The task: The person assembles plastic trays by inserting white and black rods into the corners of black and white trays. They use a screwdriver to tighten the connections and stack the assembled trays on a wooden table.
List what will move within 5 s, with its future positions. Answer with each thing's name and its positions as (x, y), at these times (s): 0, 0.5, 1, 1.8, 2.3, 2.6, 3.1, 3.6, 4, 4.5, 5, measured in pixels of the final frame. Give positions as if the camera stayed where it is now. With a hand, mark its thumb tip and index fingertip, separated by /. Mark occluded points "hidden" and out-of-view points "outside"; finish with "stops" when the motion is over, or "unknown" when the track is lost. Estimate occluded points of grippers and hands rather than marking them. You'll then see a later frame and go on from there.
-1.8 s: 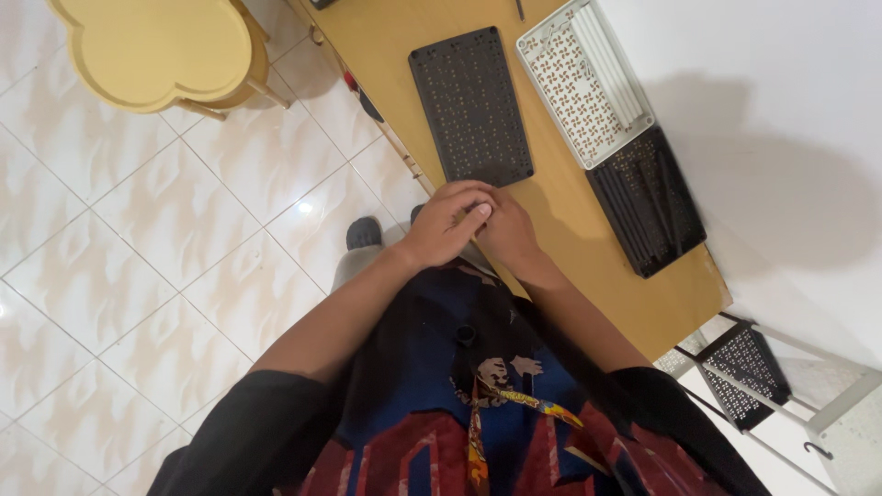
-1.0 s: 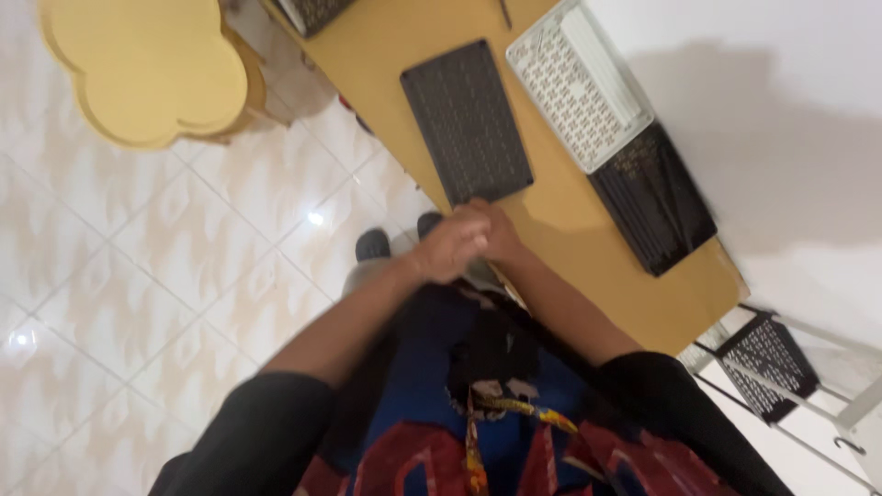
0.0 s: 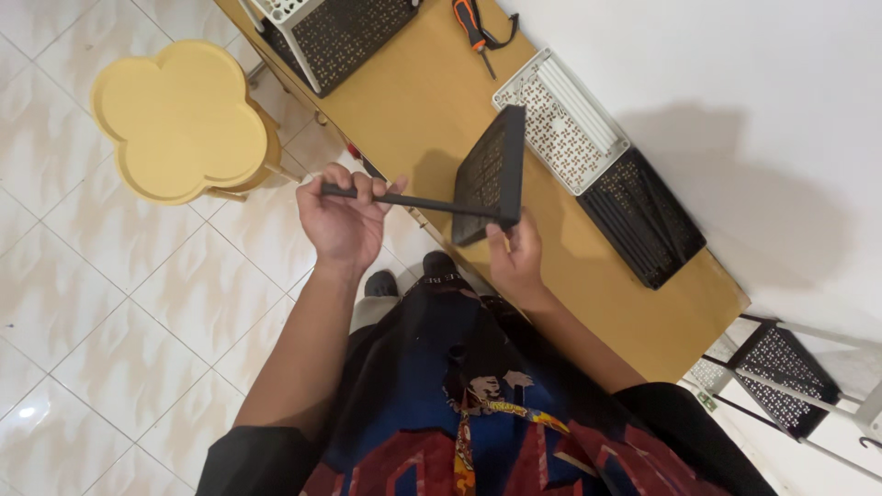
black perforated tray: (489, 174) (451, 186) (448, 217) (461, 208) (457, 171) (448, 160) (452, 178) (439, 147) stops
black rod: (409, 201) (379, 250) (355, 277) (379, 264) (387, 279) (378, 242) (438, 244) (405, 229) (428, 202) stops
black rod: (653, 215) (653, 215) (653, 215) (653, 215) (653, 215) (653, 215) (653, 215) (653, 215) (653, 215) (653, 215) (678, 218)
left hand: (314, 175)/(343, 188) (437, 244)/(417, 232) (434, 265)/(404, 259) (442, 252)/(408, 250) (420, 282)/(417, 277) (418, 261)/(421, 240) (444, 264)/(434, 231) (411, 239)/(395, 224) (469, 311)/(463, 298) (537, 305)/(530, 287) (608, 298)/(600, 282)
right hand: (491, 225)/(496, 206) (462, 235)/(459, 230) (472, 223)/(451, 228) (490, 197)/(478, 215) (501, 199)/(499, 180) (501, 203)/(495, 195) (504, 221)/(491, 213) (492, 266)/(487, 259) (552, 300)/(549, 295) (603, 323)/(596, 320) (663, 261)/(665, 255)

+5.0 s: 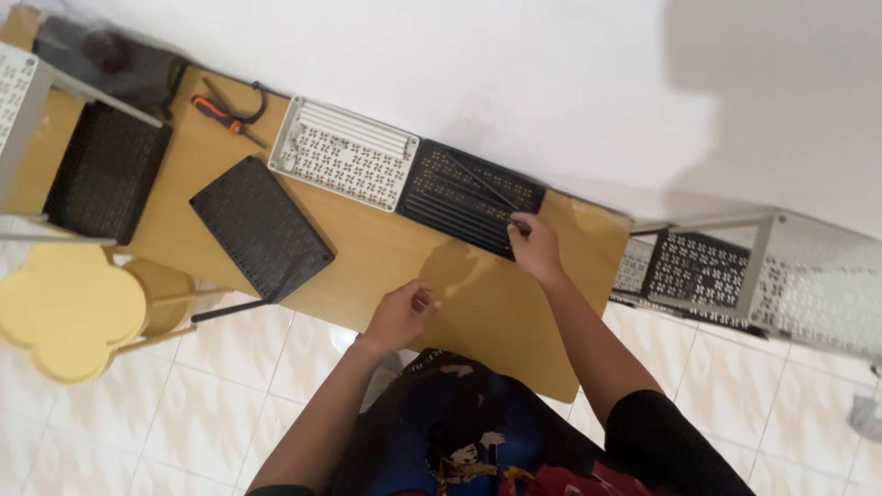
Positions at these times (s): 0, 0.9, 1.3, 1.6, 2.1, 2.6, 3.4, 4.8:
black perforated tray: (260, 229) (260, 229) (260, 229) (260, 229) (252, 215) (252, 232) (212, 266) (228, 290)
black rod: (232, 310) (232, 310) (232, 310) (232, 310) (212, 293) (182, 307) (78, 261) (227, 305)
black rod: (485, 187) (431, 251) (355, 295) (335, 314) (323, 328) (317, 336) (321, 285) (230, 381)
left hand: (438, 304)/(431, 289) (415, 270)/(411, 256) (348, 285)/(322, 272) (311, 301)/(323, 311) (262, 294)/(231, 280) (221, 301)/(191, 310) (212, 310)/(174, 302) (213, 367)/(163, 307)
right hand: (511, 226)/(515, 217) (467, 258)/(466, 268) (406, 309)/(398, 289) (369, 316)/(360, 306) (375, 303)/(366, 304) (368, 312)/(360, 311) (377, 313)/(370, 306) (316, 364)/(294, 344)

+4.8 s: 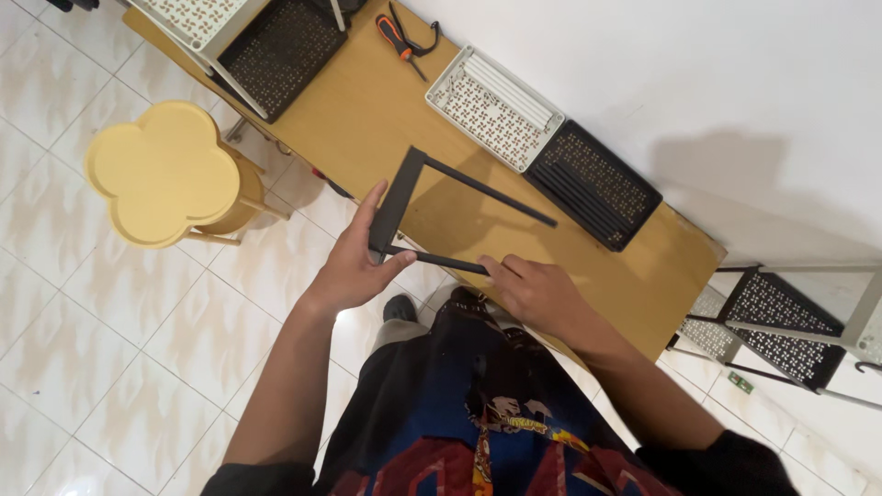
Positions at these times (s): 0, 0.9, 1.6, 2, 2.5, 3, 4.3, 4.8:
black perforated tray: (395, 204) (398, 227) (416, 239) (411, 224) (351, 228) (408, 245) (398, 223) (386, 202)
black rod: (488, 192) (489, 177) (487, 177) (479, 175) (386, 126) (404, 131) (350, 133) (342, 113)
black rod: (455, 265) (500, 287) (505, 267) (500, 261) (419, 218) (350, 241) (301, 206) (292, 181)
left hand: (411, 256)/(383, 188) (438, 261)/(434, 248) (410, 242)/(408, 218) (413, 245)/(418, 224) (313, 229)/(302, 202) (312, 222)/(330, 204) (400, 265)/(380, 261) (385, 243)/(373, 234)
right hand: (494, 284)/(485, 259) (457, 294)/(477, 284) (441, 281)/(449, 266) (436, 274)/(459, 272) (489, 225)/(514, 187) (500, 257)/(503, 240) (485, 307)/(476, 304) (509, 332)/(501, 328)

